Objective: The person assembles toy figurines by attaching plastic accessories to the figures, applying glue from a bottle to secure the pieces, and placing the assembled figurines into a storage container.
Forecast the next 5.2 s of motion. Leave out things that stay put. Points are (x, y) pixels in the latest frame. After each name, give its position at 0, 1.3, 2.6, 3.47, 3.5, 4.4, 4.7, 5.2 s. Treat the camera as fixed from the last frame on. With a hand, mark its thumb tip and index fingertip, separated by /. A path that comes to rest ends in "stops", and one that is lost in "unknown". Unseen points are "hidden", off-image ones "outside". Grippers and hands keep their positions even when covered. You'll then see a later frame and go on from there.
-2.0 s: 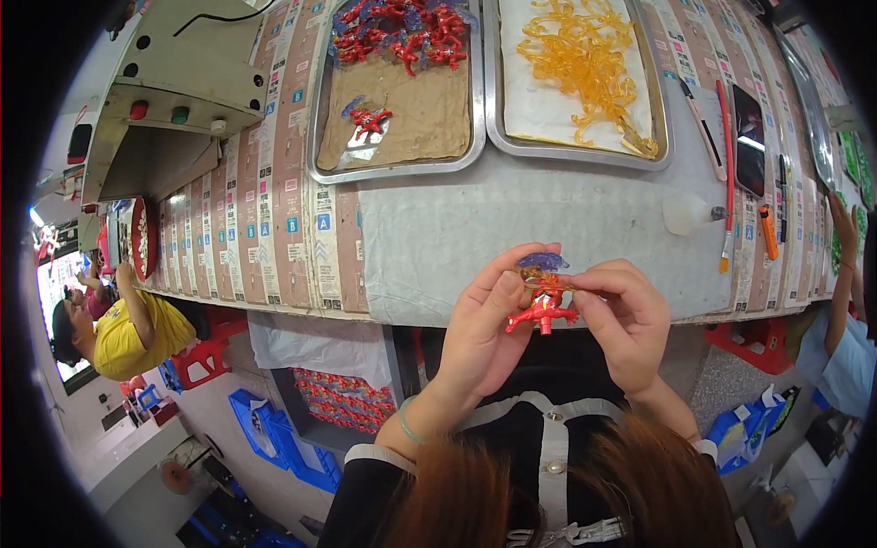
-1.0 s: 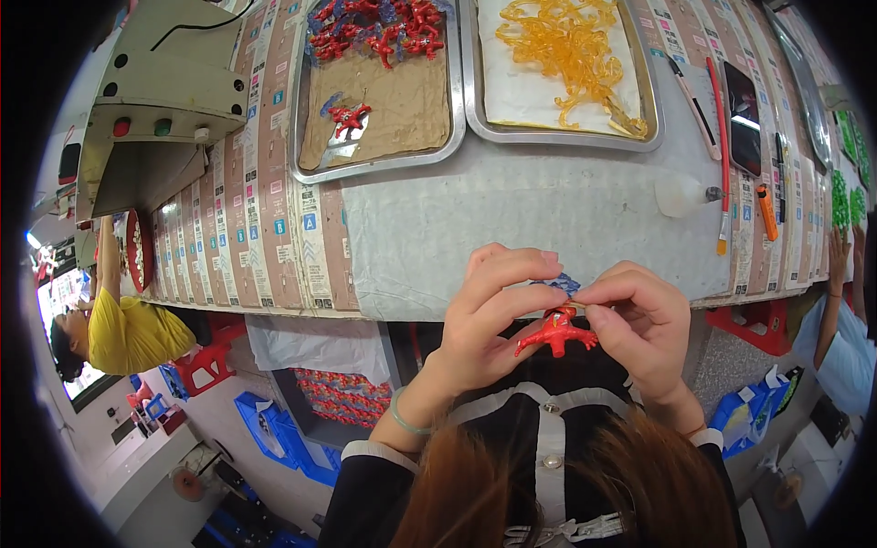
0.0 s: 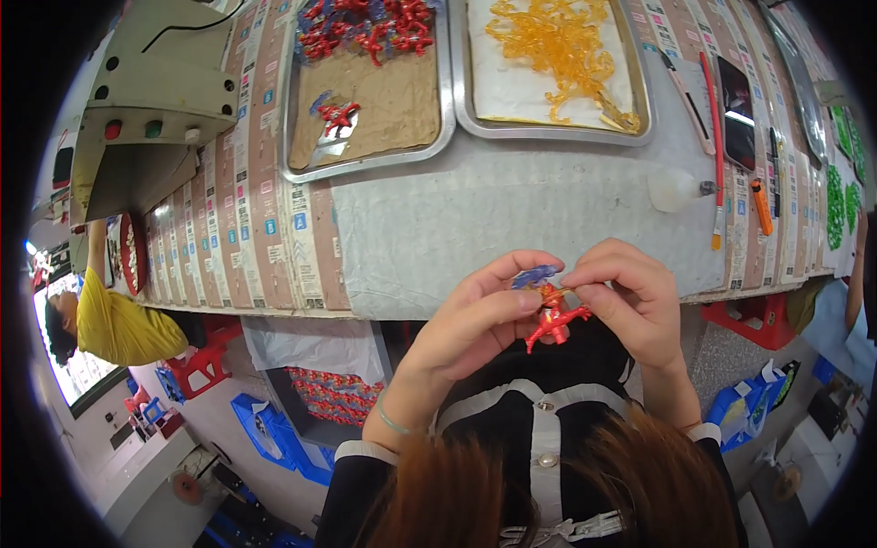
red figurine with blue and yellow attachments: (550, 307) (489, 264) (494, 280) hidden hidden (463, 294) (456, 323) (479, 285)
white plastic glue bottle: (674, 190) (642, 266) (645, 314) (640, 311) (640, 311) (692, 261) (676, 268) (627, 283)
left hand: (529, 297)/(553, 252) (498, 275)/(468, 216) (519, 296)/(494, 234) unknown
right hand: (585, 289)/(576, 277) (649, 295)/(643, 244) (625, 360)/(679, 277) (619, 357)/(671, 275) (620, 357)/(671, 275) (696, 306)/(705, 235) (666, 296)/(673, 216) (611, 313)/(617, 239)

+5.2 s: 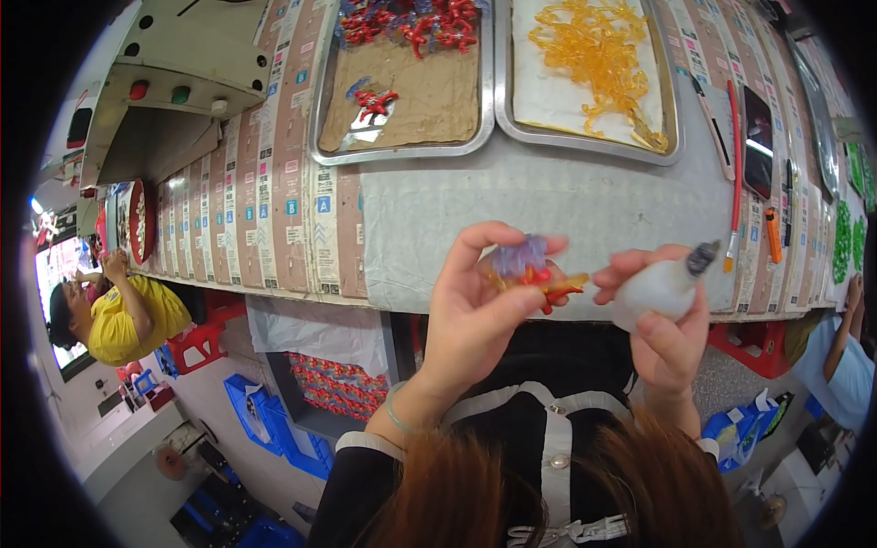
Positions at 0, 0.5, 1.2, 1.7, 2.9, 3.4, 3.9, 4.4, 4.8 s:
red figurine with blue and yellow attachments: (536, 277) (564, 283) (557, 288) (555, 286) (552, 284) (375, 235) stops
white plastic glue bottle: (659, 292) (639, 274) (679, 277) (687, 330) (735, 278) (740, 194) stops
red figurine with translucent blue attachment: (371, 100) (371, 100) (371, 100) (371, 100) (371, 100) (371, 100) (389, 106) (500, 240) (490, 242)
left hand: (540, 309)/(517, 247) (550, 252)/(572, 240) (543, 278)/(550, 259) (556, 291)/(547, 265) (537, 275)/(544, 255) (357, 155)/(346, 140) (377, 83)/(384, 79) (478, 216)/(510, 200) (469, 223)/(499, 205)
right hand: (640, 320)/(650, 251) (637, 295)/(620, 244) (670, 306)/(685, 253) (646, 372)/(716, 309) (736, 318)/(754, 271) (735, 197)/(749, 190) (607, 120)/(614, 110) (644, 60)/(629, 57) (645, 51)/(626, 40)

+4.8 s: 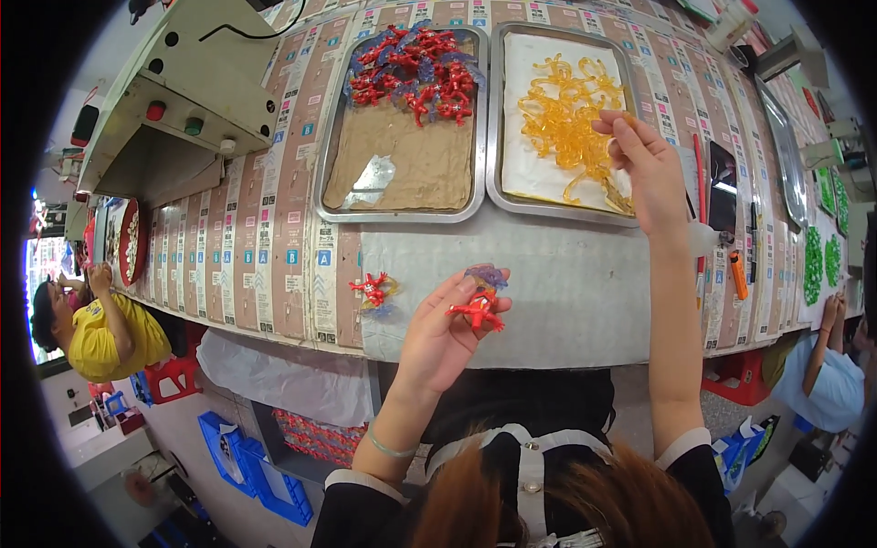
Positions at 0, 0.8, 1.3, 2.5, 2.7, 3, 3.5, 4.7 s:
red figurine with translucent blue attachment: (481, 300) (525, 343) (526, 343) (533, 328) (531, 327) (531, 328) (532, 322) (544, 317)
translucent yellow looped plastic accessory: (592, 129) (528, 336) (526, 333) (530, 315) (530, 312) (533, 314) (535, 308) (544, 303)
left hand: (464, 283)/(489, 268) (517, 331)/(536, 300) (519, 336)/(536, 301) (511, 314)/(529, 284) (511, 311)/(528, 283) (513, 310)/(530, 283) (517, 300)/(532, 277) (529, 294)/(546, 283)
right hand: (620, 127)/(604, 116) (540, 356)/(542, 342) (536, 350)/(545, 341) (561, 329)/(562, 319) (561, 326)/(557, 316) (563, 325)/(560, 316) (564, 326)/(560, 317) (556, 330)/(558, 305)

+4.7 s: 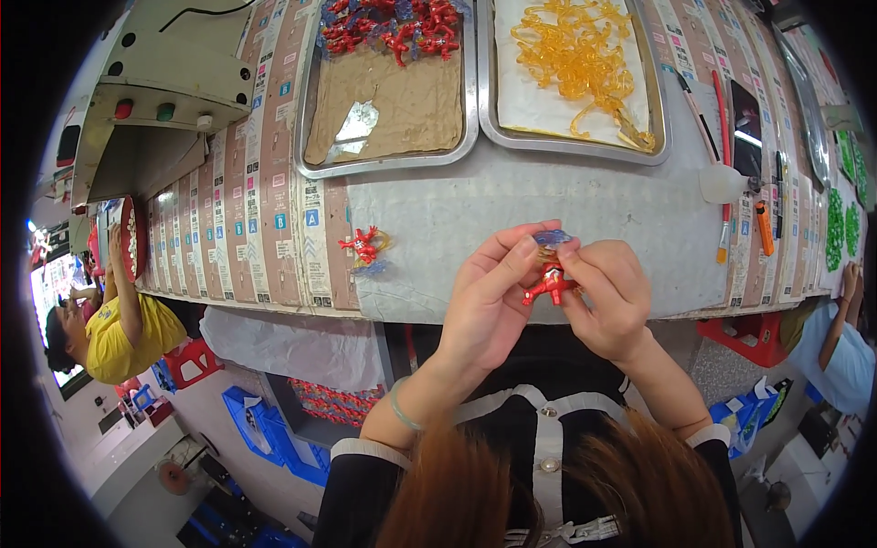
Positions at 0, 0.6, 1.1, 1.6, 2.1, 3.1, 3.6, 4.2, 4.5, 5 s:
red figurine with translucent blue attachment: (551, 270) (563, 299) (543, 258) (546, 263) (543, 262) (546, 278) (559, 293) (550, 266) (562, 286) (563, 300)
translucent yellow looped plastic accessory: (550, 253) (557, 279) (572, 255) (573, 257) (573, 258) (576, 274) (587, 289) (555, 257) (556, 292) (560, 306)
left hand: (531, 243)/(551, 229) (551, 289)/(571, 247) (545, 267)/(548, 231) (540, 255)/(553, 246) (536, 252)/(549, 246) (548, 270)/(546, 263) (565, 271)/(551, 281) (527, 247)/(541, 212) (559, 313)/(555, 248) (553, 329)/(562, 283)
right hand: (566, 283)/(566, 255) (570, 301)/(585, 288) (580, 289)/(581, 258) (588, 264)/(585, 253) (583, 270)/(586, 257) (599, 266)/(587, 240) (615, 280)/(588, 259) (585, 301)/(583, 293) (577, 307)/(586, 293) (581, 314)/(598, 293)

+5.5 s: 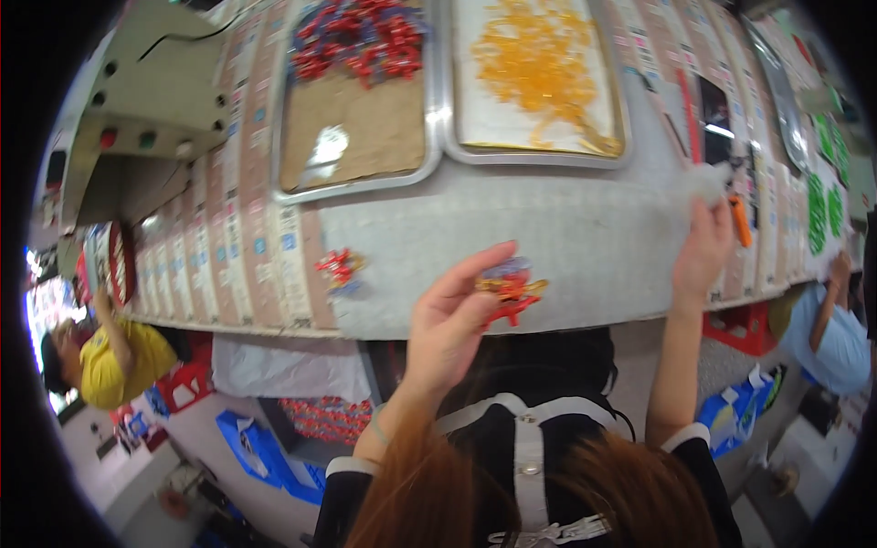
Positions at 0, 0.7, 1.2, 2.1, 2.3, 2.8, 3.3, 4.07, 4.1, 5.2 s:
white plastic glue bottle: (703, 186) (603, 337) (591, 334) (587, 343) (632, 291) (610, 335) (600, 333) (678, 244) (670, 228) (644, 221)
red figurine with translucent blue attachment: (510, 289) (479, 276) (478, 277) (472, 275) (485, 296) (482, 303) (479, 302) (473, 300) (472, 302) (518, 315)
translucent yellow looped plastic accessory: (515, 286) (488, 295) (485, 297) (479, 293) (499, 282) (500, 291) (497, 290) (493, 287) (492, 288) (528, 301)
left hand: (494, 300)/(501, 249) (504, 309)/(478, 270) (502, 306)/(474, 271) (493, 302)/(465, 264) (460, 285)/(459, 254) (444, 284)/(465, 267) unknown
right hand: (701, 200)/(705, 181) (611, 379)/(637, 305) (593, 371)/(627, 305) (585, 389)/(627, 311) (687, 329)/(659, 258) (598, 373)/(648, 305) (592, 371)/(637, 302) (679, 262)/(696, 233) (671, 241)/(692, 219) (534, 327)/(542, 299)

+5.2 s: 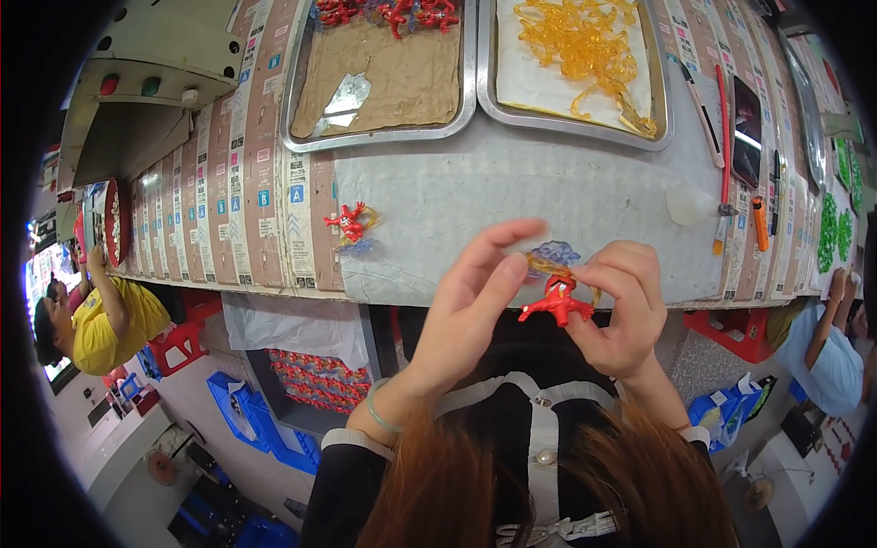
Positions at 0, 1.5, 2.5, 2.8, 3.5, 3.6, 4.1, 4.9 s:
white plastic glue bottle: (692, 204) (692, 204) (692, 204) (692, 204) (672, 260) (651, 279) (630, 306) (623, 304)
red figurine with translucent blue attachment: (556, 288) (550, 272) (556, 291) (565, 290) (536, 256) (530, 258) stops
translucent yellow looped plastic accessory: (569, 274) (586, 278) (583, 280) (591, 276) (553, 238) stops
left hand: (526, 267)/(535, 236) (557, 290)/(555, 256) (568, 304)/(561, 292) (574, 294)/(580, 285) (538, 255)/(546, 255) (536, 255)/(544, 255) (535, 257)/(546, 255) (542, 258)/(552, 258)
right hand: (568, 303)/(585, 272) (593, 290)/(601, 275) (595, 286)/(600, 273) (603, 278)/(604, 266) (662, 277)/(671, 225) (637, 299)/(669, 252) (600, 331)/(657, 290) (593, 326)/(651, 288)

